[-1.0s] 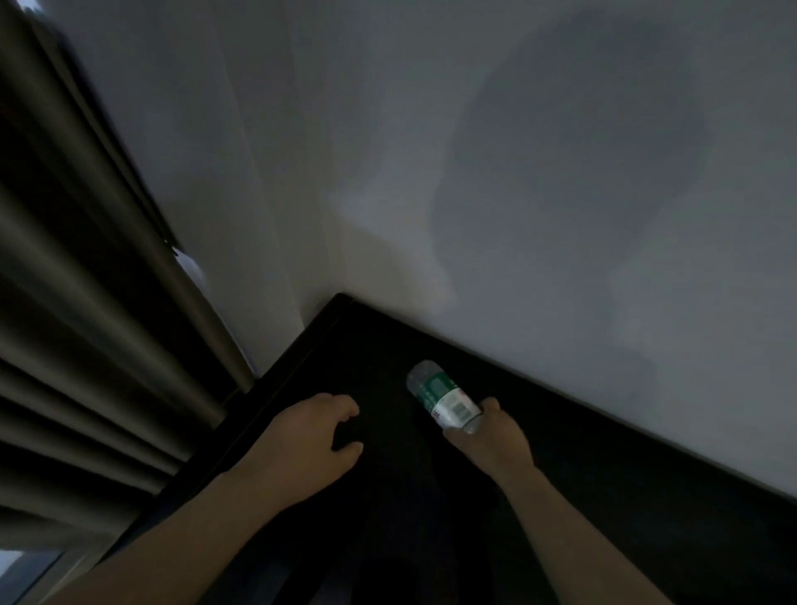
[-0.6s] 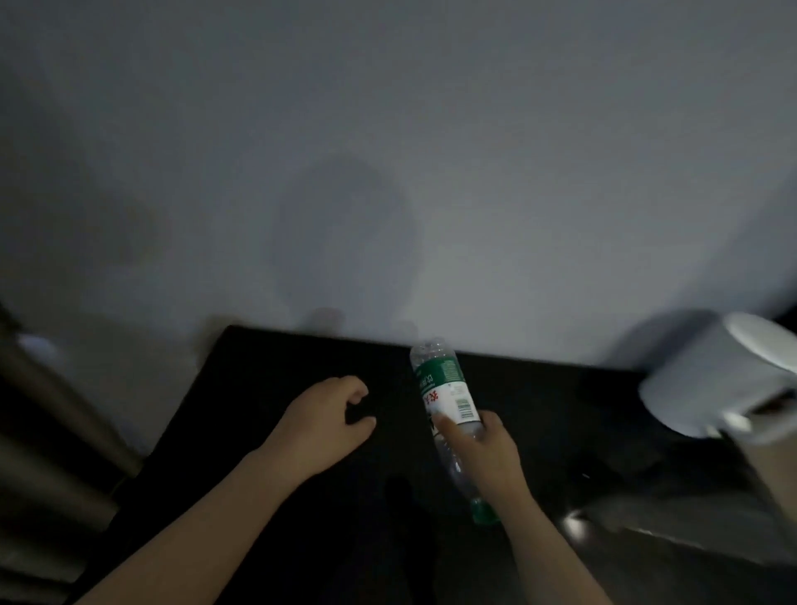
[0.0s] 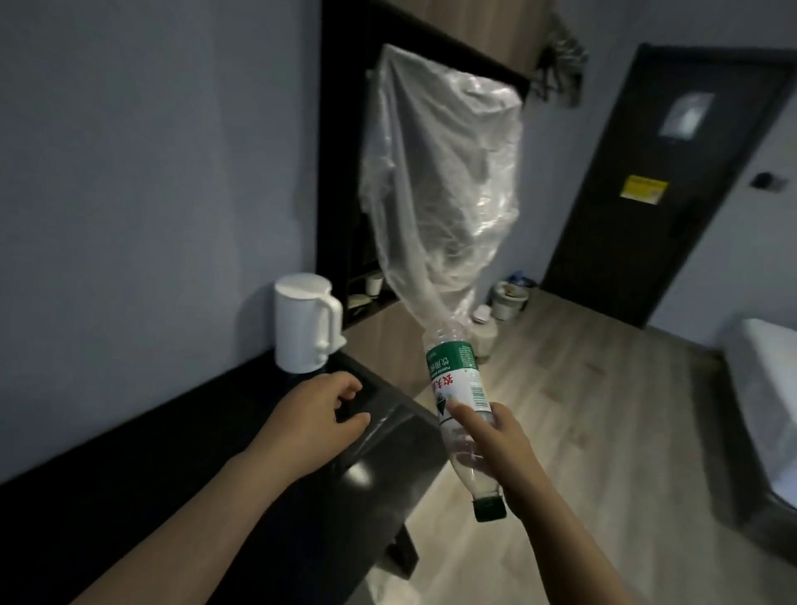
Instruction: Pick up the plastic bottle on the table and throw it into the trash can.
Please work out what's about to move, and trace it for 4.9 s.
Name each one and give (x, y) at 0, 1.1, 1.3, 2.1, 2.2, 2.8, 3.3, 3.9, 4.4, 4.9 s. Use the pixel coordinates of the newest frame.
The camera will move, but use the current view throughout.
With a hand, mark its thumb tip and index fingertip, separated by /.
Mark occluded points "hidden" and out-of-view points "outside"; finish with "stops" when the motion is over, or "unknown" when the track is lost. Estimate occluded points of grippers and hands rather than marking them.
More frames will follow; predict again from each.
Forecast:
clear plastic bottle with green and white label: (463, 418) (749, 321) (727, 295) (667, 246) (660, 243) (627, 228) (612, 223) (573, 235) (545, 262) (529, 271)
left hand: (373, 410)/(368, 382) (674, 307)/(668, 299) (665, 287)/(659, 281) (630, 245)/(625, 241) (623, 242)/(619, 238) (596, 227)/(594, 224) (588, 218)/(584, 218) (561, 217)/(552, 223) (534, 249)/(530, 250) (524, 263)/(520, 263)
right hand: (444, 402)/(458, 406) (746, 317)/(751, 319) (721, 295)/(736, 294) (666, 246)/(674, 245) (661, 243)/(667, 243) (629, 228)/(633, 229) (612, 224)/(615, 225) (575, 234)/(577, 237) (546, 261)/(548, 265) (528, 271)/(529, 274)

